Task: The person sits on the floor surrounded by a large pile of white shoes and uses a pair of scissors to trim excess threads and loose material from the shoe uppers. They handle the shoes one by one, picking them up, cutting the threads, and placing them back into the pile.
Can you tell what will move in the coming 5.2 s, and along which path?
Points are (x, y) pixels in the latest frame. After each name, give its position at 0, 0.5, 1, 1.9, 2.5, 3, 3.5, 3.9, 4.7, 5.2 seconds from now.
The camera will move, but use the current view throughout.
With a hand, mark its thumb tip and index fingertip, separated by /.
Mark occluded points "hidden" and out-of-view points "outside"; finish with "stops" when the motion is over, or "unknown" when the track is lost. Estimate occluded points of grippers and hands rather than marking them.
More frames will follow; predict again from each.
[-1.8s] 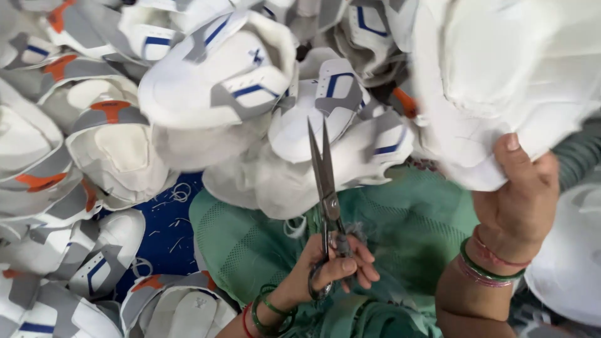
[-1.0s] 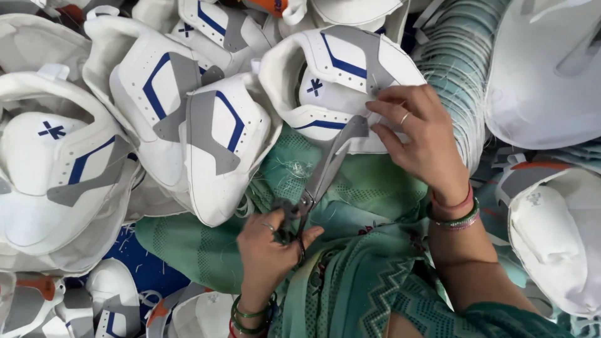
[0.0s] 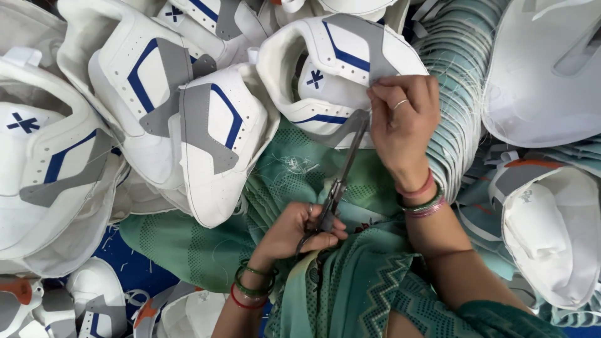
large metal scissors: (336, 190) (344, 173) (353, 171) (297, 111) (295, 144) (345, 166) (337, 171) (347, 185) (321, 186) (275, 46)
white shoe upper with grey and blue trim: (340, 80) (333, 84) (336, 81) (425, 62) (399, 56) (398, 61) (393, 62) (398, 59) (401, 54) (393, 81)
left hand: (334, 241)/(339, 229) (339, 224)/(342, 220) (351, 223)/(352, 219) (346, 154)/(332, 145) (327, 173)/(315, 155) (346, 218)/(348, 214) (343, 224)/(344, 215) (339, 233)/(347, 228) (318, 218)/(311, 211) (326, 77)/(312, 76)
right hand: (373, 95)/(381, 87) (394, 101)/(401, 102) (415, 97)/(422, 101) (481, 78)/(475, 45) (366, 93)/(365, 88) (390, 80)/(387, 84) (391, 105)/(374, 99) (390, 90)/(389, 85) (378, 100)/(383, 94) (370, 227)/(362, 217)

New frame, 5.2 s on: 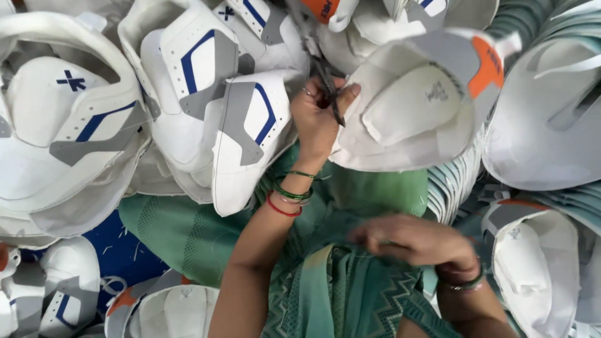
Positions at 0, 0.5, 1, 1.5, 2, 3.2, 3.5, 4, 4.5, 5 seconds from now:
large metal scissors: (315, 54) (232, 82) (291, 154) (288, 159) (158, 129) outside outside (250, 194) (286, 175) (306, 210)
white shoe upper with grey and blue trim: (418, 103) (380, 123) (433, 13) (374, 50) (264, 149) (111, 251) hidden hidden hidden hidden
white shoe upper with grey and blue trim: (254, 136) (254, 136) (254, 136) (254, 136) (254, 136) (254, 136) (254, 136) (289, 63) (330, 12) (391, 40)
left hand: (356, 90)/(343, 87) (303, 132)/(285, 128) (311, 177)/(294, 136) (294, 192)/(290, 177) (228, 178)/(229, 146) (86, 292)/(56, 302) outside (290, 212)/(270, 199) (310, 243)/(312, 219) (309, 287)/(323, 256)
right hand: (376, 237)/(369, 227) (487, 68)/(449, 65) outside (539, 43)/(476, 34) (361, 210)/(341, 197) (318, 152)/(301, 133) (278, 163)/(265, 147) (341, 63)/(343, 48) (381, 57)/(380, 8) (461, 55)/(456, 5)

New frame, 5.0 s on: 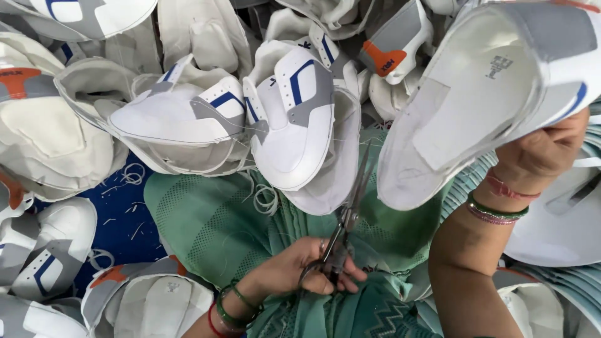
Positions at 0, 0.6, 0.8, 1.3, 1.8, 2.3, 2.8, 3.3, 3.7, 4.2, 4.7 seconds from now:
large metal scissors: (347, 219) (346, 231) (344, 205) (346, 208) (343, 191) (362, 193) (372, 189) (317, 155) (345, 155) (386, 131) (350, 154)
white shoe upper with grey and blue trim: (484, 99) (489, 113) (514, 132) (426, 153) (428, 155) (429, 157) (425, 157) (426, 159) (523, 185) (464, 154) (461, 153)
left hand: (331, 289)/(349, 266) (340, 286)/(351, 264) (341, 263)/(344, 250) (356, 245)/(358, 223) (302, 200)/(310, 178) (325, 192)/(329, 182) (336, 192)/(340, 177) (307, 182)/(305, 166) (373, 200)/(355, 171) (391, 171)/(380, 159) (317, 170)/(321, 144)
right hand: (526, 129)/(532, 92) (541, 133)/(551, 106) (508, 147)/(521, 117) (449, 173)/(450, 167) (428, 201)/(429, 190) (450, 199)/(452, 198) (444, 201)/(451, 198) (465, 203)/(491, 191) (456, 202)/(474, 179) (495, 199)/(508, 188) (429, 162)/(436, 161)

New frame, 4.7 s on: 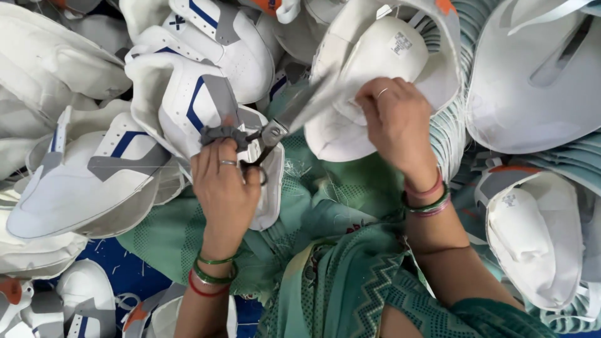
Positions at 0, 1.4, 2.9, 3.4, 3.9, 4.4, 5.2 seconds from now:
large metal scissors: (272, 132) (280, 109) (270, 96) (299, 81) (304, 118) (292, 155) (296, 154)
white shoe upper with grey and blue trim: (383, 75) (387, 77) (402, 59) (404, 64) (401, 63) (390, 62) (394, 63)
left hand: (248, 165)/(234, 139) (303, 147)/(272, 112) (302, 129)/(279, 99) (340, 132)/(329, 107) (310, 167)/(302, 135) (253, 185)/(251, 171) (255, 181)/(252, 167)
right hand: (358, 100)/(363, 96) (368, 125)/(367, 124) (381, 110)/(383, 106) (370, 115)/(366, 108) (370, 113)/(370, 108) (368, 113)/(370, 111) (380, 104)/(383, 104)

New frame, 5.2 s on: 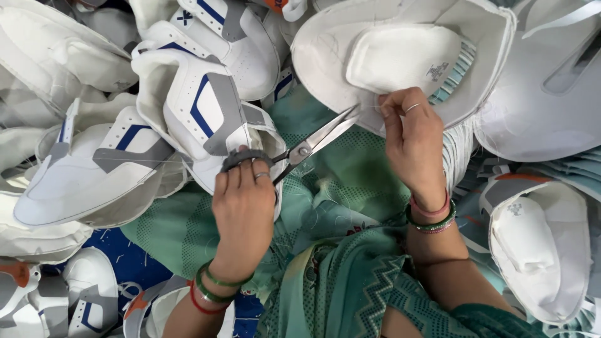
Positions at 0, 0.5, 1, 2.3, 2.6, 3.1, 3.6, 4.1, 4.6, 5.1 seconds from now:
large metal scissors: (301, 152) (280, 64) (271, 65) (123, 166) (134, 154) (228, 173) (259, 165) (231, 180) (254, 171) (227, 177)
white shoe upper with grey and blue trim: (404, 64) (400, 65) (398, 67) (245, 92) (253, 109) (268, 67) (289, 55) (296, 55) (320, 51) (309, 60)
left hand: (259, 178)/(257, 164) (346, 110)/(323, 100) (332, 106)/(321, 95) (223, 190)/(216, 153) (221, 186)/(211, 165) (265, 194)/(235, 179) (267, 211)/(241, 194) (264, 209)/(252, 189) (250, 213)/(228, 194) (194, 218)/(179, 201)
right hand: (388, 105)/(391, 105) (400, 117)/(400, 121) (413, 160)/(421, 134) (346, 89)/(326, 80) (329, 108)/(313, 95) (297, 136)/(295, 104) (307, 134)/(319, 101) (307, 126)/(320, 98) (329, 109)/(339, 80) (328, 130)/(337, 95)

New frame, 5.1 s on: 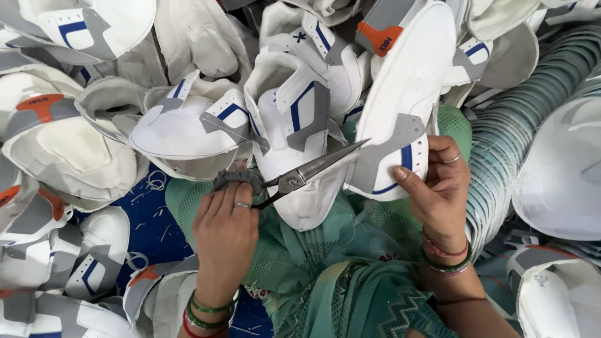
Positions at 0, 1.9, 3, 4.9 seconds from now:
large metal scissors: (293, 179) outside (250, 192) (300, 150)
white shoe upper with grey and blue trim: (286, 117) (286, 117) (275, 16) (468, 95)
left hand: (250, 206)/(247, 186) outside (295, 215)/(269, 191) (327, 194)/(326, 170)

